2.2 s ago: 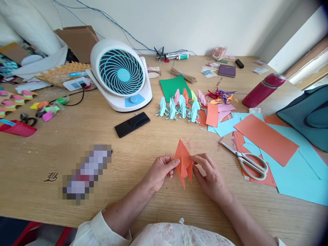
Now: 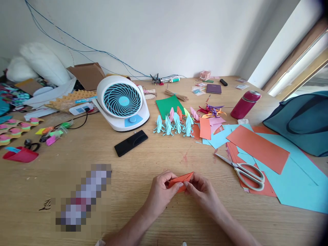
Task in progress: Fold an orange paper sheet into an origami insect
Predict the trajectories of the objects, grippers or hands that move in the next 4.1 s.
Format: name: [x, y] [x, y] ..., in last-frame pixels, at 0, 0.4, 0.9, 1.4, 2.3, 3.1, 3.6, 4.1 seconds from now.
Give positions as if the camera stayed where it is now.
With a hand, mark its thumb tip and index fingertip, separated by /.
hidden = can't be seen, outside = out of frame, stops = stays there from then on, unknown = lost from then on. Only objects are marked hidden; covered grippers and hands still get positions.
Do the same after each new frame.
orange folded origami paper: [181, 181] [181, 185] [183, 187] [181, 188] [180, 187] [182, 186] [183, 191] [184, 191]
left hand: [182, 182]/[179, 187] [182, 186]/[183, 188] [184, 190]/[183, 180] [181, 190]/[179, 195] [177, 188]/[169, 192] [183, 189]/[173, 188] [178, 189]/[173, 192] [179, 191]/[181, 193]
right hand: [184, 182]/[184, 187] [185, 183]/[186, 182] [185, 184]/[190, 191] [185, 185]/[189, 192] [193, 179]/[189, 177] [195, 194]/[188, 193] [192, 196]/[188, 197] [192, 195]/[189, 196]

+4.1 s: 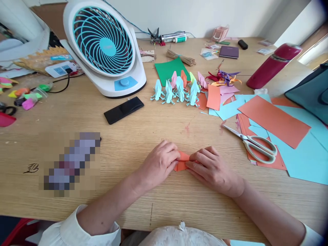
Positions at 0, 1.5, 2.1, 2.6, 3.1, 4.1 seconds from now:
left hand: [177, 160]/[179, 162] [177, 171]/[179, 169] [176, 170]/[177, 171] [176, 171]/[176, 173] [180, 171]/[178, 170] [181, 166]/[180, 169]
right hand: [191, 165]/[187, 166] [194, 172]/[188, 173] [194, 169]/[190, 173] [194, 169]/[192, 172] [193, 167]/[192, 172] [194, 166]/[193, 169]

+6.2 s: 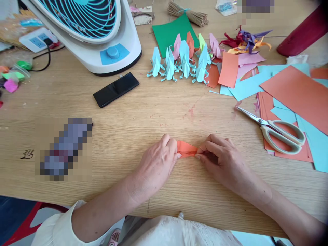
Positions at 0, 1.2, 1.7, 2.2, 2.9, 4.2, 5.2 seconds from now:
left hand: [175, 153]/[174, 156] [177, 153]/[179, 151] [173, 169]/[187, 157] [175, 175]/[188, 160] [179, 175]/[188, 155] [186, 183]/[190, 155] [187, 182]/[190, 156]
right hand: [201, 154]/[200, 158] [194, 153]/[198, 157] [195, 152]/[199, 157] [202, 154]/[200, 156] [200, 151]/[203, 156] [208, 166]/[194, 155] [214, 167]/[201, 155]

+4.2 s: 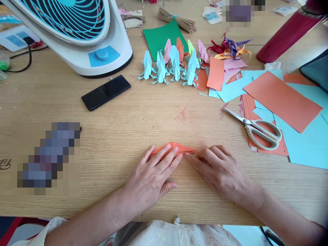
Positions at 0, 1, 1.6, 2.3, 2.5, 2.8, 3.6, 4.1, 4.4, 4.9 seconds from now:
orange folded origami paper: [178, 148] [178, 148] [179, 148] [175, 148] [175, 147] [173, 146] [172, 149] [169, 151] stops
left hand: [179, 184]/[182, 156] [180, 183]/[183, 156] [179, 181]/[183, 157] [181, 185]/[182, 156] [178, 185]/[179, 156] [175, 184]/[177, 160] [159, 174]/[169, 161] [158, 175]/[167, 162] [160, 177]/[166, 162] [156, 177]/[163, 166]
right hand: [200, 165]/[186, 155] [205, 166]/[193, 155] [209, 169]/[196, 161] [197, 168]/[183, 157] [191, 165]/[175, 154] [192, 167]/[175, 160] stops

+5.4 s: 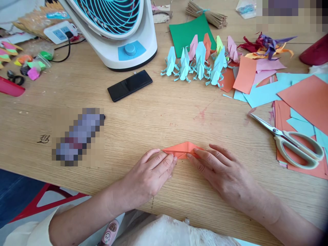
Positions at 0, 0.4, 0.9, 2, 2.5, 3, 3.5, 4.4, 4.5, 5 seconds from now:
orange folded origami paper: [182, 150] [183, 150] [183, 149] [185, 149] [187, 150] [203, 133] [211, 147] [208, 151] [209, 151] [209, 154]
left hand: [169, 171]/[178, 161] [169, 172]/[179, 163] [169, 169]/[180, 162] [172, 171]/[183, 162] [185, 155]/[187, 146] [212, 142]/[205, 137] [220, 152]/[214, 149] [216, 157]/[207, 158] [219, 157]/[208, 158] [221, 159]/[208, 160]
right hand: [206, 170]/[191, 158] [206, 169]/[190, 159] [207, 170]/[190, 159] [206, 169]/[189, 158] [206, 168]/[189, 160] [232, 146]/[228, 134] [219, 148]/[219, 155] [217, 150]/[220, 156] [218, 150]/[221, 156] [217, 153]/[220, 159]

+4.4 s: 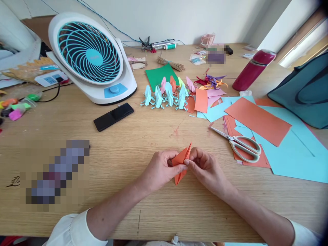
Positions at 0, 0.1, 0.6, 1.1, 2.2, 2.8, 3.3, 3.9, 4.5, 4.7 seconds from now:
orange folded origami paper: [181, 162] [181, 162] [182, 165] [182, 167] [176, 156] [176, 161] [178, 163] [185, 169] [181, 161] [183, 163]
left hand: [187, 166]/[182, 168] [189, 165]/[183, 168] [191, 167]/[184, 170] [189, 171]/[181, 173] [186, 157]/[180, 161] [184, 159]/[180, 165] [183, 159]/[183, 163] [188, 163]/[185, 163] [184, 156]/[178, 157] [183, 156]/[180, 159]
right hand: [185, 160]/[191, 165] [185, 160]/[191, 164] [185, 162]/[191, 167] [186, 162]/[191, 167] [183, 160]/[186, 166] [183, 164]/[185, 170] [184, 165]/[184, 169] [190, 166]/[194, 172] [190, 171]/[182, 171] [193, 173]/[183, 176]

